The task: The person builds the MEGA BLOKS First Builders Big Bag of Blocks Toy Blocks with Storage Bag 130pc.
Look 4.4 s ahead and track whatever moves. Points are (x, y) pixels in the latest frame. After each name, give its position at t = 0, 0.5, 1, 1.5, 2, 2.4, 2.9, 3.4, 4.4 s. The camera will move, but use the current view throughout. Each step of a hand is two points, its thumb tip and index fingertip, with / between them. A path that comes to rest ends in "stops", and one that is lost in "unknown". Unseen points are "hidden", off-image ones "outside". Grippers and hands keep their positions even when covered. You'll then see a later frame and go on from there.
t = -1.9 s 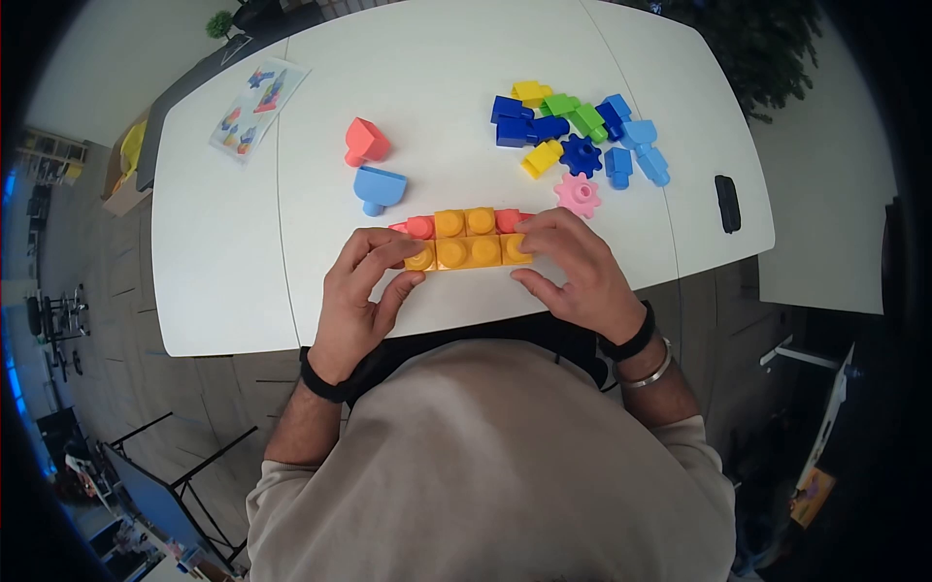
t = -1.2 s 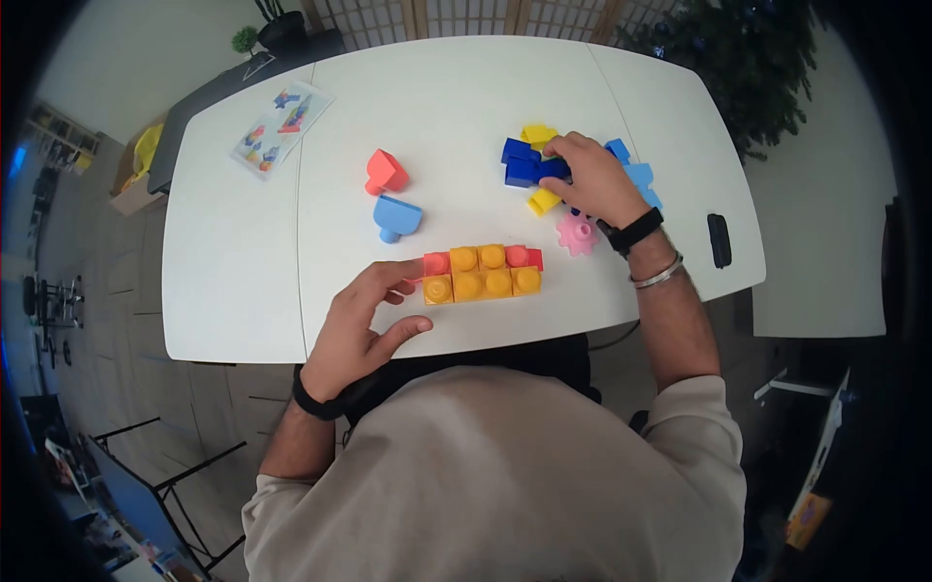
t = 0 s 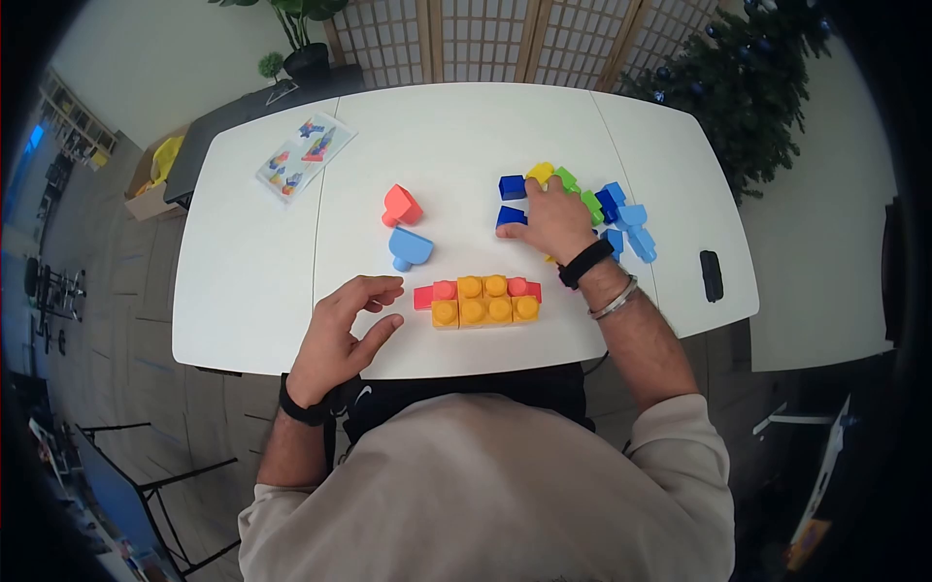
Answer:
dark blue block: (511, 220) (506, 214) (438, 297) (438, 303) (459, 309) hidden hidden hidden hidden
dark blue block: (527, 217) (508, 226) (473, 244) (468, 313) (491, 305) (474, 307) stops
dark blue block: (513, 188) (513, 188) (513, 188) (513, 188) (513, 188) (508, 190) (517, 303) (500, 309) hidden
dark blue block: (607, 205) (607, 205) (607, 205) (607, 205) (607, 205) (607, 205) (607, 205) (604, 198) (507, 300)
left hand: (401, 316)/(399, 279) (396, 314)/(392, 278) (454, 314)/(446, 261) (456, 320)/(455, 272) (481, 337)/(471, 290) (481, 332)/(469, 291) (477, 330)/(466, 288) stops
right hand: (503, 230)/(531, 189) (495, 225)/(520, 203) (450, 325)/(442, 262) (488, 317)/(455, 280) (495, 285)/(497, 214) (516, 202)/(508, 175) (522, 317)/(498, 270) (597, 210)/(597, 191) (517, 315)/(487, 269)

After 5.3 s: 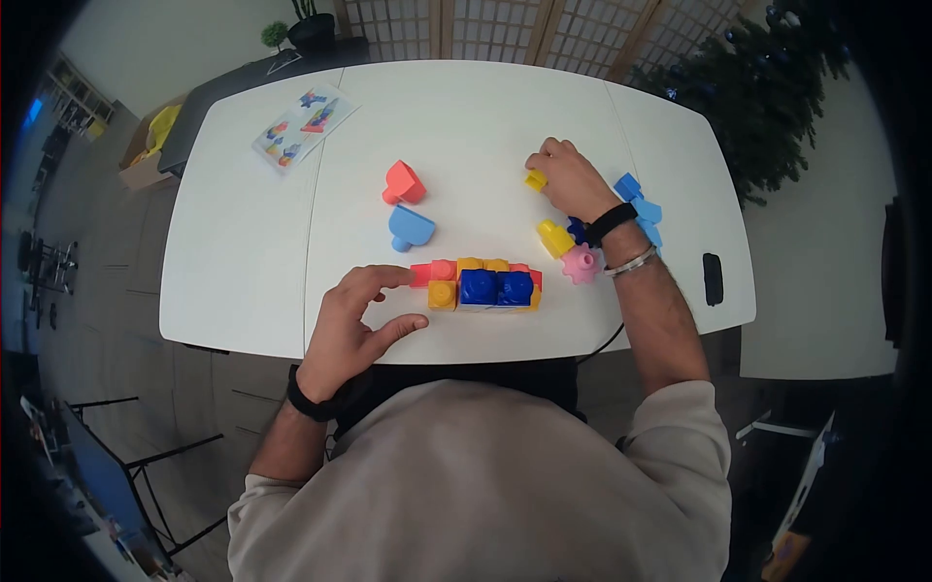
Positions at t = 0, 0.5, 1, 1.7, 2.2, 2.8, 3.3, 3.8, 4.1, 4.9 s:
yellow block: (536, 179) (537, 260) (412, 298) (449, 291) (448, 293) (460, 300) (460, 300) (460, 300) (460, 300) hidden
yellow block: (555, 237) (555, 237) (555, 237) (555, 257) (545, 299) (545, 299) (545, 299) (545, 299) (545, 299) hidden
green block: (573, 167) (573, 167) (573, 167) (573, 167) (573, 167) (573, 167) (549, 162) (536, 289) (439, 274) (460, 289)
green block: (597, 192) (597, 192) (597, 192) (597, 192) (597, 192) (587, 172) (582, 190) (566, 240) (595, 275) (556, 296)
left hand: (427, 321)/(411, 271) (429, 338)/(399, 264) (411, 317)/(403, 276) (444, 311)/(442, 270) (444, 318)/(441, 269) (391, 308)/(372, 247) (383, 293)/(374, 254) (488, 290)/(489, 226) (422, 289)/(433, 226) (450, 312)/(455, 270)
right hand: (552, 183)/(531, 163) (541, 279)/(512, 242) (563, 236)/(572, 203) (549, 269)/(557, 232) (562, 294)/(560, 245) (576, 180)/(575, 164) (550, 188)/(535, 170) (527, 292)/(521, 279) (567, 298)/(575, 267) (522, 324)/(532, 278)

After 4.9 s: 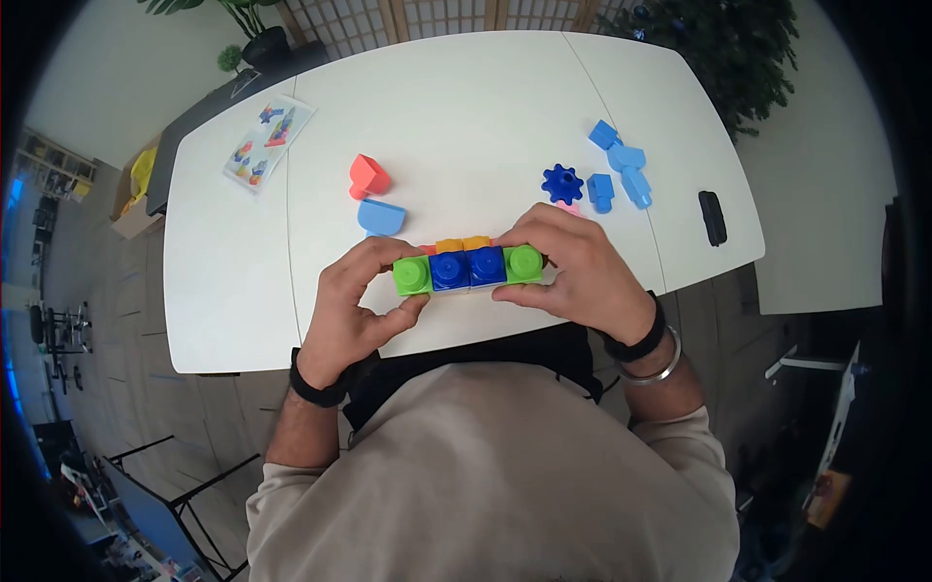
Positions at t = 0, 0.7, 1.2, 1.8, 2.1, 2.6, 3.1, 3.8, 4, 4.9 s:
medium blue block: (603, 135) (603, 135) (603, 135) (603, 135) (599, 119) (489, 231) (440, 274) stops
medium blue block: (600, 191) (600, 191) (600, 191) (600, 191) (600, 191) (600, 191) (600, 191) (600, 187) (574, 184) (487, 270)
left hand: (423, 297)/(418, 254) (455, 305)/(436, 261) (429, 319)/(398, 241) (392, 318)/(349, 244) (390, 324)/(352, 253) (442, 323)/(411, 243) (450, 314)/(413, 219) (441, 303)/(425, 254) stops
right hand: (499, 298)/(499, 248) (485, 299)/(498, 254) (587, 219)/(593, 171) (613, 152)/(616, 122) (601, 128)/(599, 104) (506, 253)/(482, 191) (454, 300)/(412, 240) (592, 194)/(601, 173) (572, 209)/(562, 157) (610, 161)/(633, 127)

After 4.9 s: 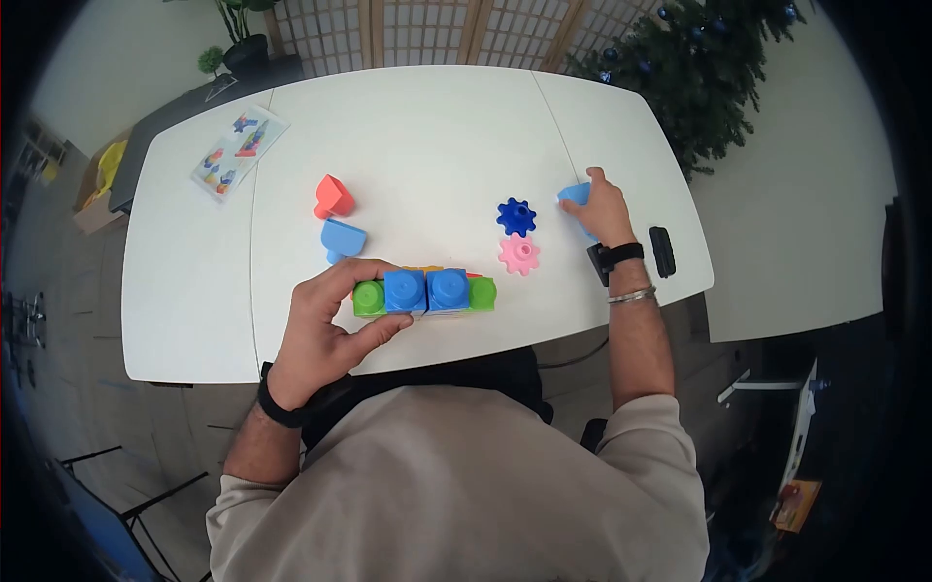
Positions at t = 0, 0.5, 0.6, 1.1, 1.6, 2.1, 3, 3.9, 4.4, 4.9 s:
red and orange block base: (431, 271) hidden hidden hidden hidden hidden (434, 286) (439, 213) (450, 202) (454, 199)
dark blue block: hidden hidden hidden hidden hidden hidden (418, 256) (424, 168) (440, 157) (451, 152)
dark blue block: hidden hidden hidden hidden hidden hidden (445, 274) (450, 157) (463, 147) (473, 144)
yellow block: hidden hidden hidden hidden hidden hidden (391, 253) (395, 194) (411, 181) (421, 177)
yellow block: hidden hidden hidden hidden hidden hidden (463, 294) (468, 164) (479, 155) (490, 154)
green block: (368, 298) (371, 298) (371, 299) (373, 299) (371, 300) (375, 298) (392, 223) (391, 161) (407, 153) (420, 147)
green block: (482, 292) (482, 292) (482, 292) (482, 292) (482, 292) (482, 292) (483, 275) (475, 136) (488, 128) (498, 126)
medium blue block: (405, 291) (407, 292) (394, 298) hidden hidden hidden (419, 247) (424, 149) (439, 138) (450, 134)
medium blue block: (449, 290) (449, 290) hidden hidden hidden hidden (451, 264) (452, 138) (467, 128) (478, 125)
wide rounded light blue block: (575, 195) (490, 256) (422, 242) (429, 285) (429, 285) (429, 285) (446, 225) (437, 114) (454, 105) (465, 100)
small light blue block: (585, 215) (585, 215) (585, 215) (586, 216) (586, 216) (553, 207) (460, 185) (444, 73) (462, 63) (473, 62)
left hand: (402, 320)/(392, 272) (405, 319)/(394, 273) (406, 319)/(394, 271) (408, 321)/(397, 271) (409, 320)/(396, 271) (413, 321)/(398, 271) (417, 312)/(396, 272) (393, 214)/(370, 175) (412, 186)/(391, 168) (421, 181)/(404, 154)
right hand: (565, 196)/(589, 165) (520, 253)/(465, 219) (488, 296)/(415, 286) (518, 274)/(458, 205) (584, 223)/(591, 192) (476, 291)/(402, 247) (466, 316)/(465, 229) (518, 242)/(526, 209) (526, 224)/(510, 205) (479, 195)/(486, 149)

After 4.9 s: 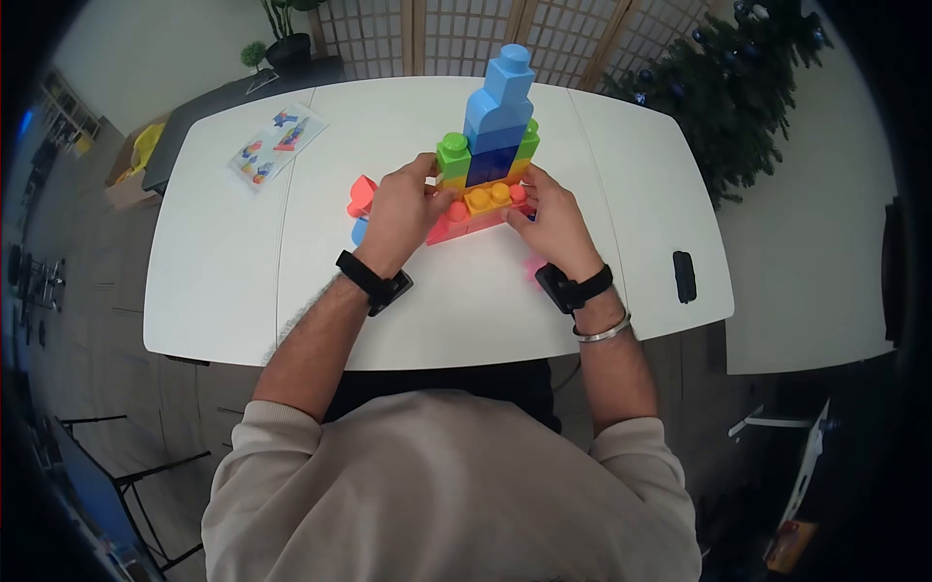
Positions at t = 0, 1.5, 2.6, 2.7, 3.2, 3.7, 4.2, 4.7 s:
coral rounded block with peg: (361, 195) (430, 286) (446, 296) (445, 296) (509, 194) stops
light blue rounded block with peg: (360, 230) (360, 230) (360, 230) (360, 230) (360, 230) (360, 230) (377, 251) (422, 278)
pink gear piece: (536, 269) (480, 286) (474, 279) (472, 279) (504, 211) (496, 210) stops
dark blue gear piece: hidden (544, 232) (544, 232) (544, 232) (544, 232) (544, 232) (530, 261) (463, 285)
left hand: (452, 187)/(438, 161) (435, 317)/(430, 252) (446, 300)/(438, 297) (445, 297)/(438, 296) (389, 265)/(383, 244) (377, 253)/(363, 218) (391, 268)/(375, 224) (429, 329)/(423, 231)
right hand: (507, 206)/(516, 161) (485, 303)/(489, 275) (466, 336)/(456, 318) (465, 330)/(458, 312) (522, 191)/(533, 179) (536, 198)/(532, 176) (540, 261)/(532, 243) (470, 306)/(476, 286)

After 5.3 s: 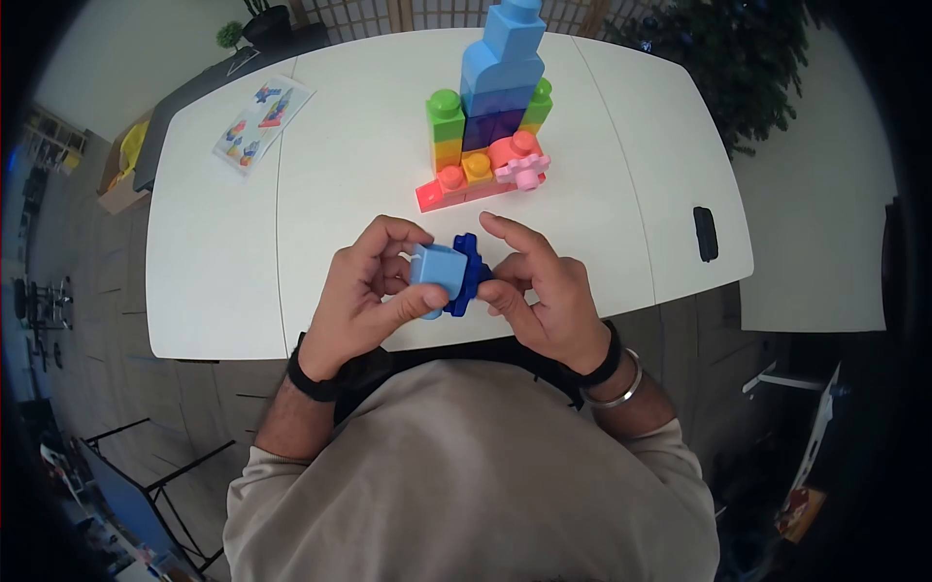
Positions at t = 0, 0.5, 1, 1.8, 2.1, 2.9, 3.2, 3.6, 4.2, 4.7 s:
coral rounded block with peg: (514, 147) (514, 147) (514, 146) (513, 145) (483, 147) stops
light blue rounded block with peg: (437, 272) (426, 281) (455, 159) (456, 156) (440, 150) (431, 150) stops
dark blue gear piece: (467, 274) (432, 319) (465, 183) (439, 183) stops
left hand: (442, 292)/(431, 225) (417, 235)/(418, 295) (401, 228)/(401, 234) (452, 235)/(451, 169) (429, 205)/(424, 138) (428, 330)/(424, 260) (457, 401)/(466, 354) (455, 399)/(454, 373) (451, 394)/(454, 365) (452, 392)/(455, 367)
right hand: (472, 295)/(479, 229) (465, 310)/(423, 305) (484, 156)/(480, 140) (568, 167)/(535, 136) (527, 174)/(505, 138) (573, 312)/(565, 292) (526, 383)/(515, 371) (494, 386)/(487, 368) (488, 380)/(486, 361) (489, 381)/(485, 361)

